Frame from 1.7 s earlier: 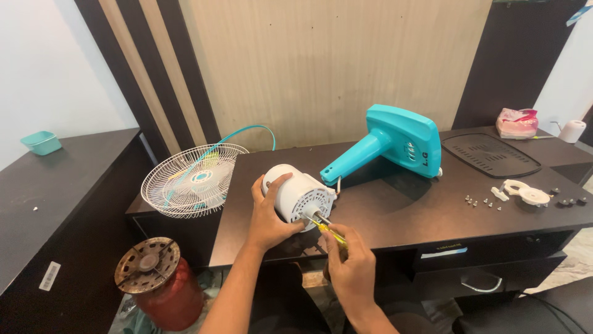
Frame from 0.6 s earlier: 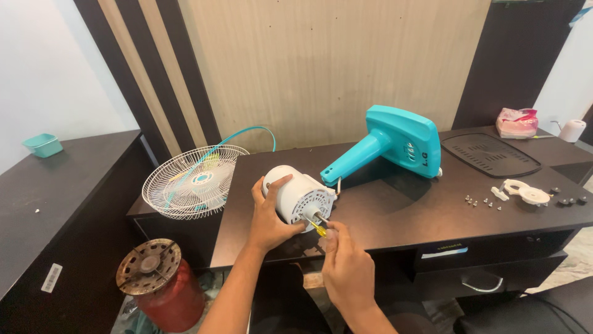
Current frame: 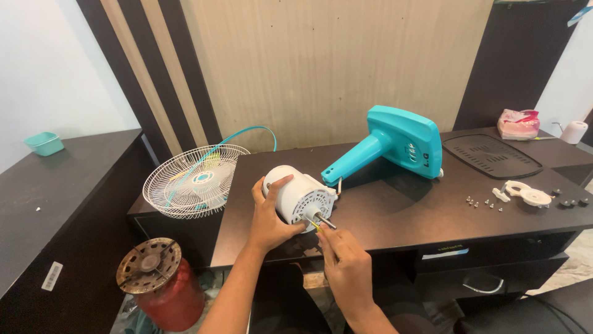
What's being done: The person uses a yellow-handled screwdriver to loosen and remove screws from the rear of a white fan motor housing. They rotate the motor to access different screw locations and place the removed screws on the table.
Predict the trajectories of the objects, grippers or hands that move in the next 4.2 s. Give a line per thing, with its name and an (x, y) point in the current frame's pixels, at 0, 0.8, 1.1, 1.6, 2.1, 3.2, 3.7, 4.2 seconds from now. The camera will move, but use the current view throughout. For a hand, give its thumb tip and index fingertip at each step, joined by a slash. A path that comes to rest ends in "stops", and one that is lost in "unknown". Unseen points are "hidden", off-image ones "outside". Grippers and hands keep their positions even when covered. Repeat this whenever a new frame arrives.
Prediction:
right hand: (318, 238)/(321, 225) (323, 233)/(325, 226) (320, 239)/(316, 223) (323, 235)/(324, 225) (320, 238)/(322, 227) (336, 234)/(336, 221) (346, 245)/(336, 225) (332, 243)/(338, 225)

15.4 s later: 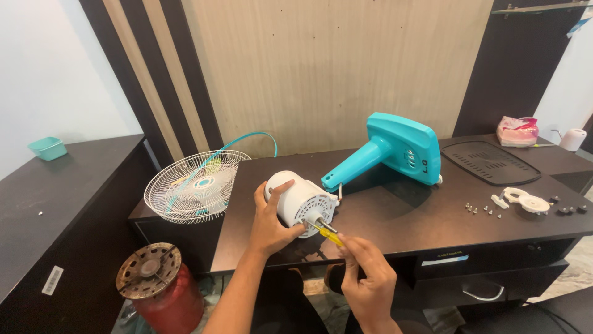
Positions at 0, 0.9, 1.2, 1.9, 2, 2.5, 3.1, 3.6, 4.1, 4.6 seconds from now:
yellow-handled screwdriver: (330, 236) (334, 237) (330, 232) (333, 236) (333, 236) (335, 236) (334, 241) (347, 254) hidden hidden
right hand: (344, 247)/(342, 234) (345, 246)/(349, 232) (346, 246)/(342, 233) (340, 246)/(344, 232) (341, 245)/(344, 230) (341, 244)/(342, 233) (360, 239)/(349, 241) (328, 243)/(327, 242) (304, 222)/(307, 223) (304, 222)/(307, 227)

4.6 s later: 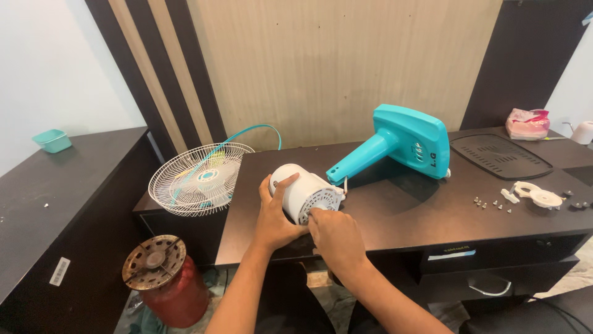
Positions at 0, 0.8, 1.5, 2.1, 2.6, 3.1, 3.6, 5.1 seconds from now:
yellow-handled screwdriver: hidden hidden (374, 240) (374, 242) (434, 250) (493, 258) hidden (383, 269)
small metal screw: hidden hidden hidden hidden (328, 217) (417, 212) (482, 209) hidden
right hand: (310, 216)/(313, 222) (311, 217)/(318, 218) (312, 220)/(319, 218) (312, 218)/(318, 215) (333, 217)/(336, 206) (460, 198)/(467, 190) (483, 210)/(493, 207) (349, 211)/(344, 213)

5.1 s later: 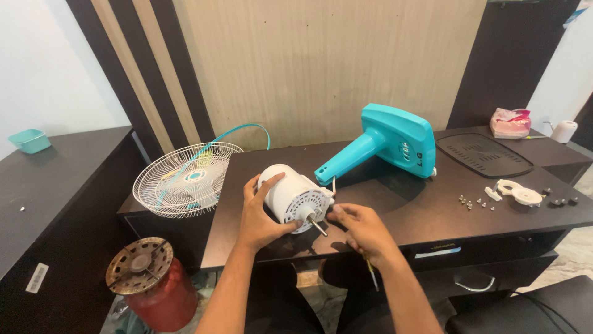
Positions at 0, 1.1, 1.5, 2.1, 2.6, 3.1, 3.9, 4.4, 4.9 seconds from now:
yellow-handled screwdriver: (370, 267) (344, 196) (356, 197) (372, 229) (347, 199) (325, 207) (326, 205) (336, 206) (328, 201)
left hand: (299, 226)/(282, 178) (297, 173)/(267, 190) (318, 202)/(277, 171) (323, 208)/(279, 165) (323, 210)/(278, 167) (320, 206)/(267, 161) (321, 211)/(272, 162) stops
right hand: (337, 210)/(332, 212) (318, 147)/(316, 159) (361, 174)/(362, 163) (386, 187)/(372, 202) (359, 190)/(357, 184) (329, 213)/(324, 213) (325, 207)/(318, 219) (338, 208)/(333, 221) (331, 205)/(328, 202)

